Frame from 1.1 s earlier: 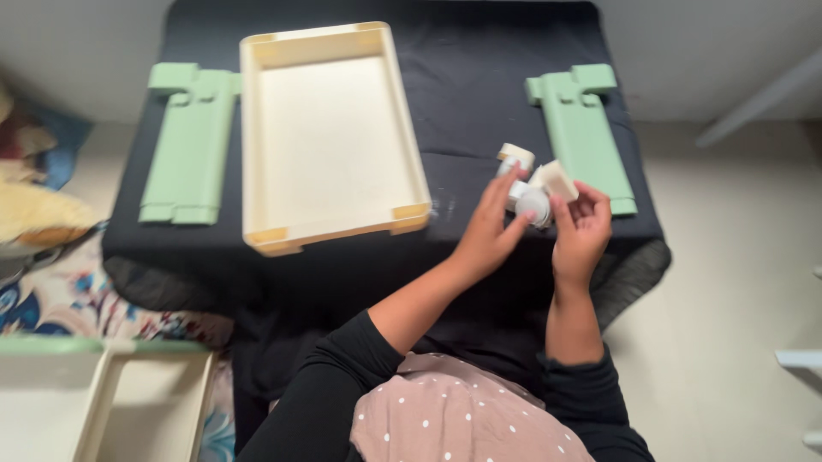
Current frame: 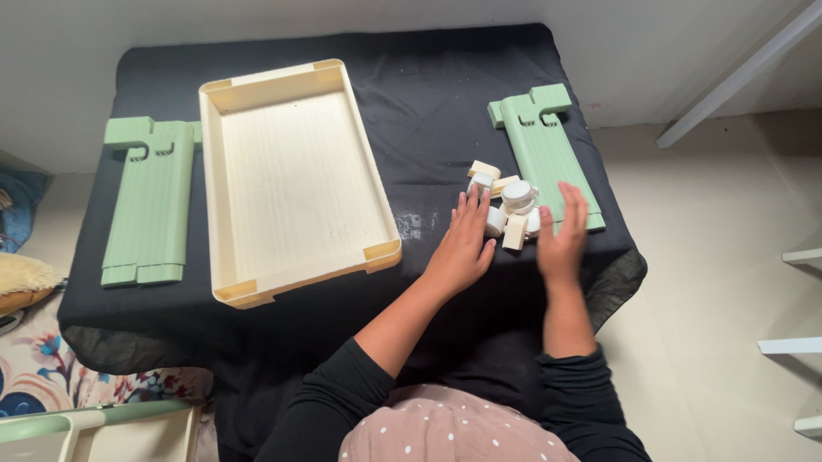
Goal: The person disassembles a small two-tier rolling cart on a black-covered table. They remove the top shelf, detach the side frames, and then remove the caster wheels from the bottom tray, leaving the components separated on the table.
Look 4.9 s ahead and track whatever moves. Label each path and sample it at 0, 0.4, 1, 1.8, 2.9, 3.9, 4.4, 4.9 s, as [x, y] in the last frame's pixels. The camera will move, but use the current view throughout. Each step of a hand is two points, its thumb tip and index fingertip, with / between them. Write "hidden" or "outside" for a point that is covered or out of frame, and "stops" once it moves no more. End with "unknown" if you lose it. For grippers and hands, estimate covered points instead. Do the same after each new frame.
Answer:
pair of green side frames: [546, 159] [539, 160] [535, 160] [453, 137] [164, 182] [172, 139] [181, 103] [168, 101]
left hand: [493, 240]/[484, 190] [542, 187]/[525, 159] [532, 187]/[502, 147] [412, 183]/[389, 129] [152, 212]/[107, 188] [198, 228]/[196, 177] [197, 188]/[198, 141] [228, 181]/[223, 150]
right hand: [541, 206]/[557, 183] [558, 205]/[587, 186] [558, 189]/[570, 187] [481, 231]/[485, 189] [187, 269]/[197, 198] [193, 257]/[210, 206] [191, 268]/[211, 218] [188, 270]/[211, 219]

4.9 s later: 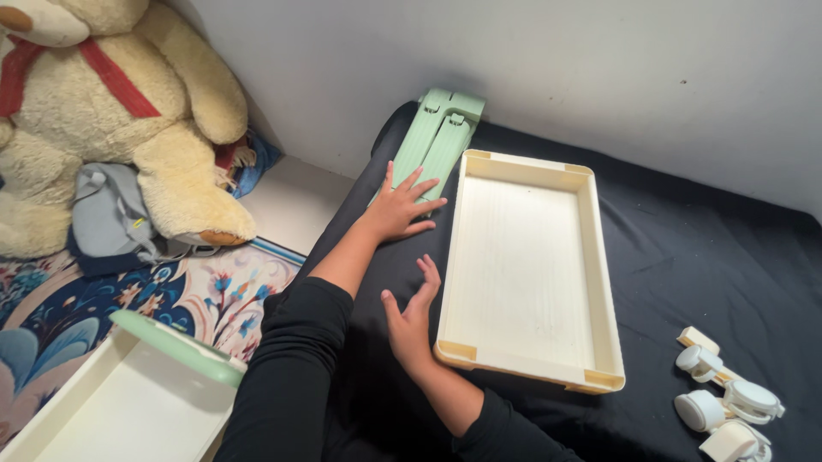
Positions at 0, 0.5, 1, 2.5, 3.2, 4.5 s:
cream plastic tray: [529, 268] [529, 268] [529, 268] [536, 303] [603, 276] [584, 222]
left hand: [434, 225]/[445, 200] [443, 206]/[439, 179] [445, 199]/[428, 155] [440, 359]/[445, 347] [458, 331]/[460, 299] [484, 231]/[489, 229]
right hand: [386, 292]/[423, 259] [390, 293]/[422, 263] [390, 291]/[420, 262] [478, 412]/[507, 406] [636, 381]/[652, 366] [674, 304]/[661, 268]

